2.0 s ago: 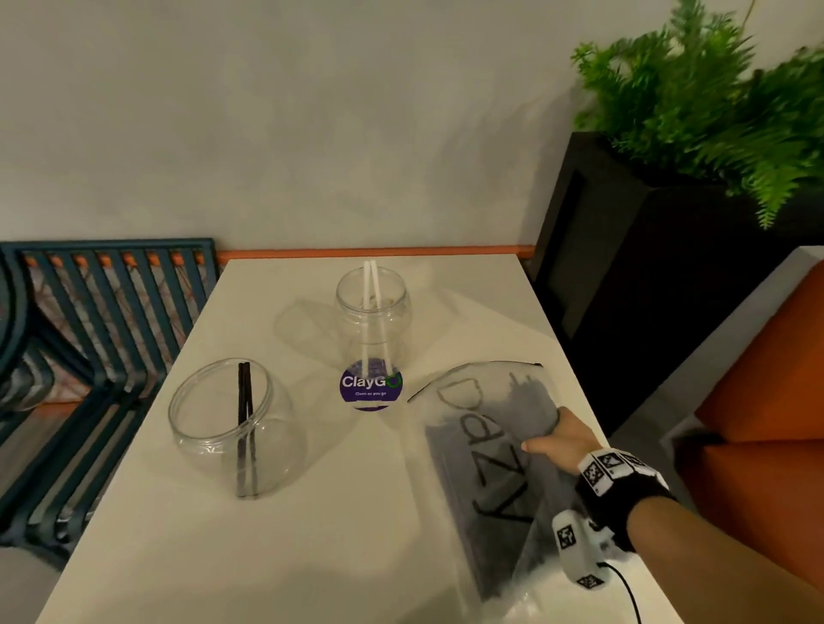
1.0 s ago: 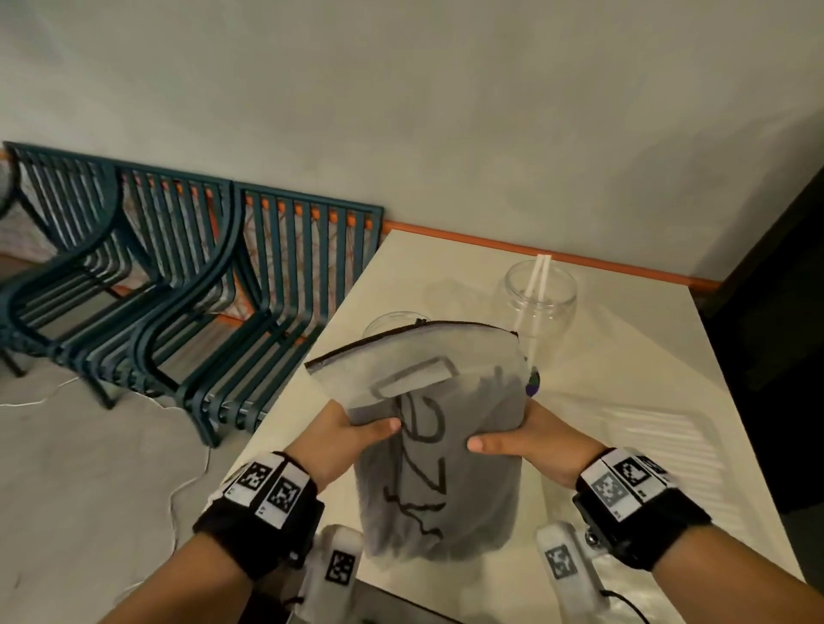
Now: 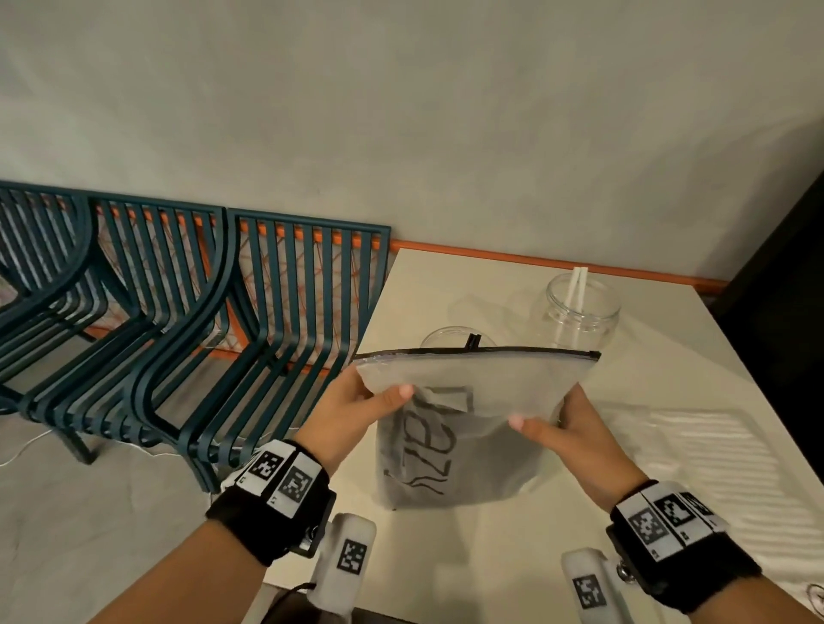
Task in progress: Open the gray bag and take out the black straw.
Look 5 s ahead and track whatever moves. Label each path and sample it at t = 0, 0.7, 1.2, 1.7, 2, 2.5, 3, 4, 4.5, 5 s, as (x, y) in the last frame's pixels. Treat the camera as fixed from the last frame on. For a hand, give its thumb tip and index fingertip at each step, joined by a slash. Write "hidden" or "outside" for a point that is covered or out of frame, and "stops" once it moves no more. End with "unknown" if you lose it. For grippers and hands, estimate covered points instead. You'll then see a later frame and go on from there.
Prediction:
gray translucent zip bag: (469, 425) (463, 411) (515, 437) (498, 413) (488, 418) (502, 416) (498, 435) (485, 472) (481, 480) (457, 482)
left hand: (409, 387)/(407, 361) (351, 332)/(357, 310) (595, 316)/(592, 312) (443, 318)/(449, 314) (356, 325)/(365, 318) (435, 350)/(434, 347) (451, 378)/(437, 388) (470, 466)/(465, 386) (456, 457)/(461, 390) (429, 440)/(427, 390)
right hand: (511, 425)/(524, 385) (590, 308)/(591, 311) (590, 329)/(594, 333) (627, 322)/(641, 322) (627, 317)/(641, 314) (621, 305)/(627, 299) (532, 353)/(556, 395) (502, 509)/(490, 404) (494, 490)/(487, 400) (486, 496)/(477, 407)

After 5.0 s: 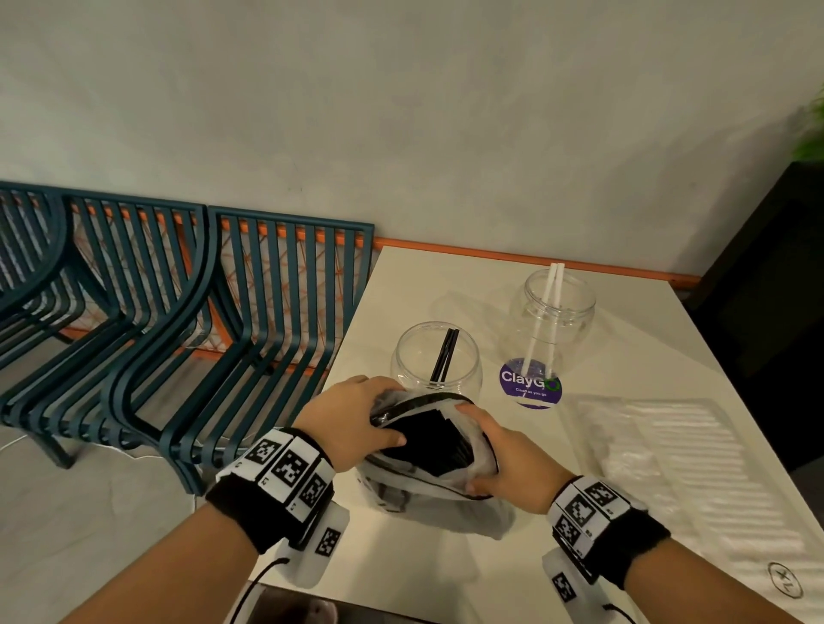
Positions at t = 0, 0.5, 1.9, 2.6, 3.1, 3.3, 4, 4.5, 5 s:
left hand: (406, 433)/(404, 385) (425, 461)/(418, 374) (415, 416)/(415, 400) (387, 385)/(409, 374) (390, 385)/(412, 372) (381, 384)/(400, 371) (376, 400)/(378, 380) (377, 414)/(392, 412) (405, 479)/(413, 418)
right hand: (463, 486)/(455, 401) (474, 473)/(469, 414) (424, 437)/(424, 398) (448, 419)/(450, 407) (423, 439)/(427, 410) (442, 415)/(448, 407) (425, 409)/(417, 394) (406, 436)/(402, 397) (410, 415)/(404, 404)

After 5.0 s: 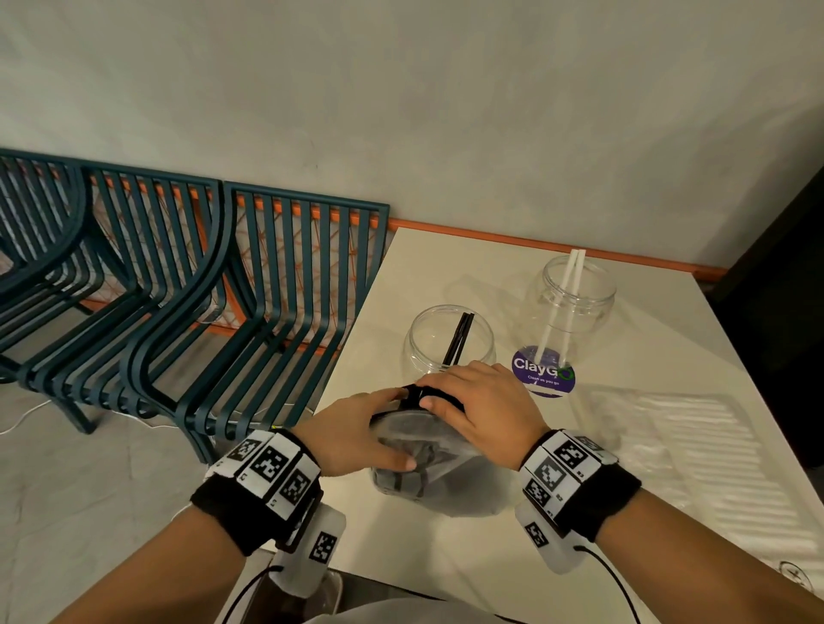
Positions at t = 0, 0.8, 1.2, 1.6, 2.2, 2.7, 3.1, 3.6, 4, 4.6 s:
gray translucent zip bag: (440, 461) (448, 455) (446, 457) (445, 462) (447, 465) (453, 468) (455, 469) (459, 466) (466, 462) (466, 463)
left hand: (416, 460)/(426, 400) (392, 429)/(388, 420) (385, 422)/(406, 413) (413, 410)/(375, 391) (450, 436)/(419, 406) (424, 457)/(405, 375) (429, 435)/(429, 401) (423, 430)/(437, 399) stops
right hand: (424, 396)/(417, 386) (445, 434)/(462, 389) (466, 435)/(461, 434) (463, 440)/(462, 452) (449, 467)/(464, 456) (439, 459)/(459, 416) (437, 454)/(462, 414) (445, 439)/(455, 421) (483, 422)/(505, 380) (485, 414)/(493, 364)

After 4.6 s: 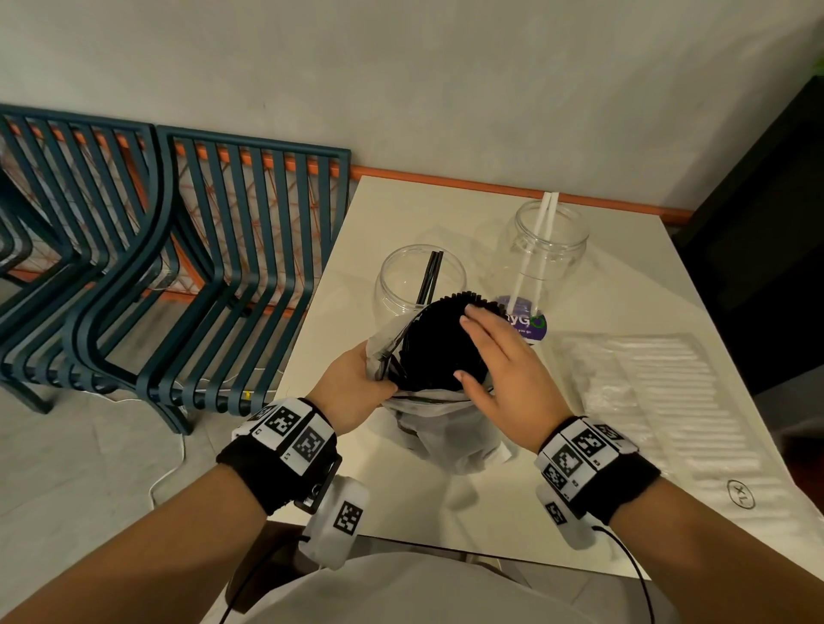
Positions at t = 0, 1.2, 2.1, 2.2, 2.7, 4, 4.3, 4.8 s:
gray translucent zip bag: (440, 417) (430, 424) (436, 417) (436, 418) (436, 418) (451, 423) (450, 420) (443, 400)
left hand: (393, 385)/(404, 351) (415, 376)/(416, 364) (401, 382)/(413, 358) (403, 381)/(407, 362) (420, 415)/(432, 404) (412, 418)/(410, 410) (410, 413)/(413, 412) (438, 406)/(437, 393)
right hand: (458, 368)/(465, 316) (402, 404)/(418, 366) (441, 428)/(438, 382) (454, 433)/(449, 405) (441, 453)/(434, 439) (490, 364)/(505, 366) (460, 387)/(529, 313) (457, 385)/(483, 332)

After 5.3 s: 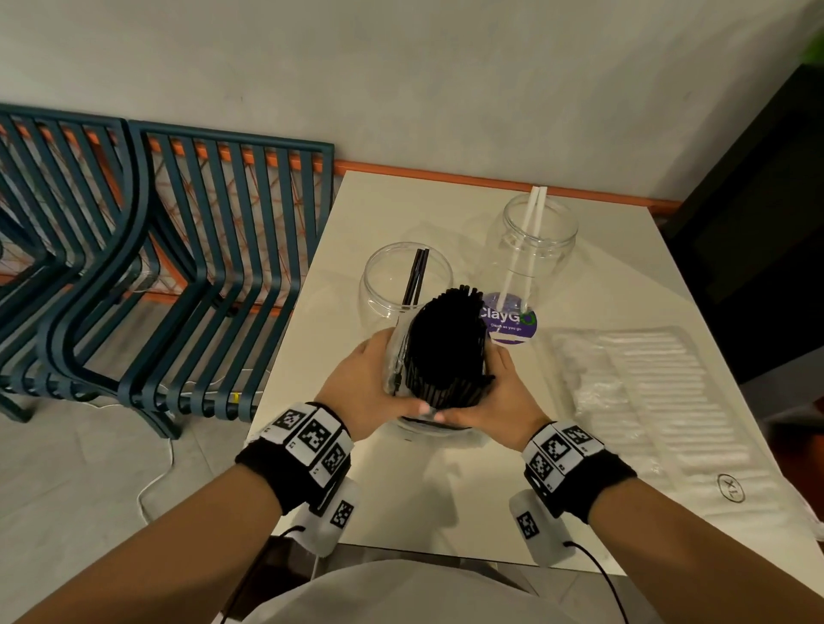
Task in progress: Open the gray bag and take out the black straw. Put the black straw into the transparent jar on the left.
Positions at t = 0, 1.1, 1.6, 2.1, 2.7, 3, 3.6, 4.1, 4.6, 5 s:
gray translucent zip bag: (438, 399) (404, 405) (403, 410) (395, 401) (395, 400) (389, 400) (364, 392) (365, 394) stops
bunch of black straws: hidden hidden hidden (464, 339) (454, 312) (488, 290) (450, 222) (397, 264) stops
left hand: (427, 404)/(404, 326) (369, 399)/(345, 355) (384, 402)/(363, 329) (351, 379)/(335, 340) (337, 340)/(339, 328) (339, 351)/(335, 330) (294, 349)/(303, 336) (301, 350)/(308, 334) stops
right hand: (436, 416)/(467, 330) (417, 423)/(440, 342) (405, 394)/(435, 352) (427, 350)/(447, 345) (420, 301)/(430, 301) (474, 230)/(487, 233) (446, 173)/(457, 171) (423, 243)/(449, 221) (387, 384)/(414, 318) (382, 345)/(396, 341)

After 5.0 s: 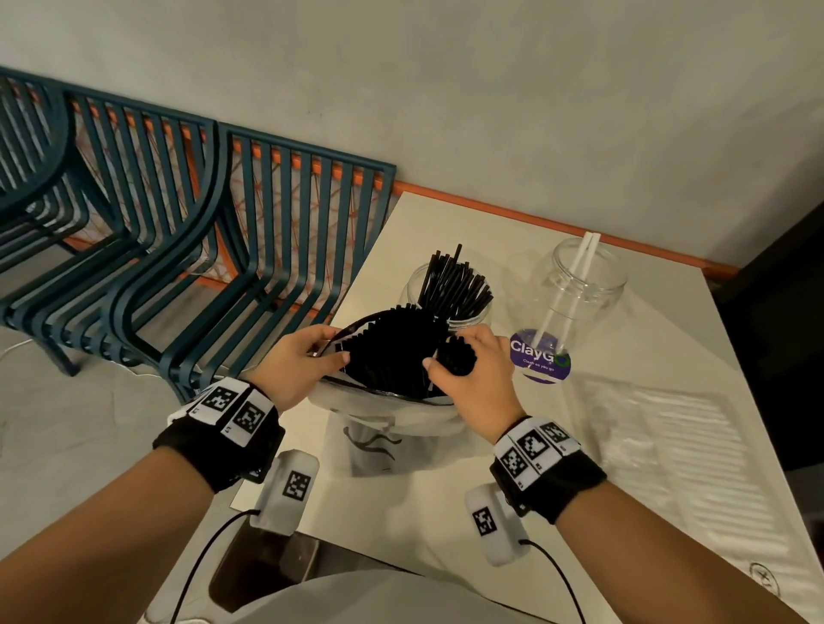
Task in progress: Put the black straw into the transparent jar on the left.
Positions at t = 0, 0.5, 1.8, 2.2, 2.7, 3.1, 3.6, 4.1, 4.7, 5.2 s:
bunch of black straws: (453, 358) (474, 336) (432, 340) (529, 259) (489, 236) (459, 286) (440, 283) (435, 286) (446, 297) (442, 305)
left hand: (348, 355)/(355, 342) (349, 352)/(354, 338) (350, 349)/(352, 337) (340, 344)/(344, 333) stops
right hand: (421, 360)/(435, 358) (456, 318)/(451, 320) (401, 337)/(411, 328) (535, 195)/(546, 180) (482, 180)/(504, 169) (459, 274)/(470, 232) (416, 272)/(451, 221) (426, 257)/(429, 251) (452, 268)/(438, 243) (421, 295)/(411, 290)

